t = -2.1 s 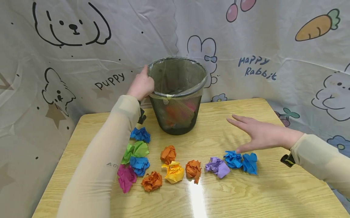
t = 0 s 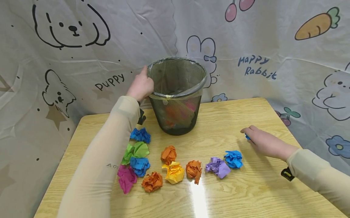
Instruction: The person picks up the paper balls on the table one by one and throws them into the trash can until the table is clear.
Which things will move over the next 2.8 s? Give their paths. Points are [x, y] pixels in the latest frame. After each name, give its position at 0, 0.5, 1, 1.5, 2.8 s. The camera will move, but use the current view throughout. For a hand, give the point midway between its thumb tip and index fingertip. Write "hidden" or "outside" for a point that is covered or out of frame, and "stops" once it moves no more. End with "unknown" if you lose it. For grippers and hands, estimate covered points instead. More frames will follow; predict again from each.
blue crumpled paper ball: [248, 137] [245, 117] [242, 92] [235, 78] [203, 62]
right hand: [238, 136] [237, 116] [234, 94] [227, 80] [197, 65]

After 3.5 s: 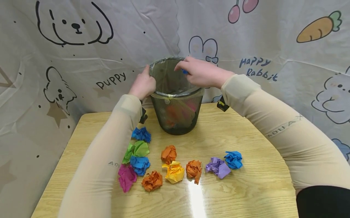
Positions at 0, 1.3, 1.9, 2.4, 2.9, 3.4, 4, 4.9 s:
right hand: [177, 73] [172, 71] [182, 71] [203, 79] [213, 89] [222, 126] [224, 151] [220, 159]

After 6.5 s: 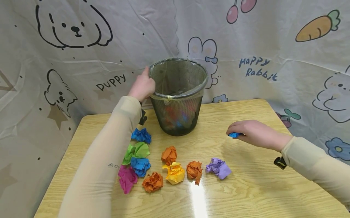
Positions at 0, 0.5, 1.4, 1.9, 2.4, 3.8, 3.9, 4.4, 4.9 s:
blue crumpled paper ball: [235, 135] [238, 118] [237, 84] [227, 72] [208, 63] [181, 90] hidden hidden hidden
right hand: [224, 136] [228, 119] [227, 87] [216, 76] [199, 67] [170, 73] [170, 72] [170, 69] unknown

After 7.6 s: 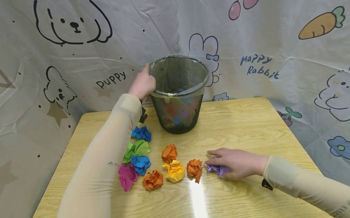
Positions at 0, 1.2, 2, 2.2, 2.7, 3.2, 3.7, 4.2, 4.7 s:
purple crumpled paper ball: [218, 168] [217, 171] [219, 151] [221, 144] [224, 127] [228, 105] [225, 79] [209, 63] [191, 67]
right hand: [208, 166] [209, 169] [213, 151] [214, 144] [217, 128] [218, 108] [213, 84] [196, 69] [182, 72]

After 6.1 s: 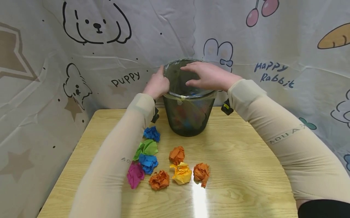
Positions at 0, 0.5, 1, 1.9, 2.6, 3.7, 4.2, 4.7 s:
orange crumpled paper ball: [201, 173] [201, 173] [201, 173] [201, 173] [201, 173] [201, 177] [203, 181] hidden
right hand: [181, 78] [184, 75] [189, 93] [194, 144] [197, 173] [196, 177] [195, 178] [198, 176]

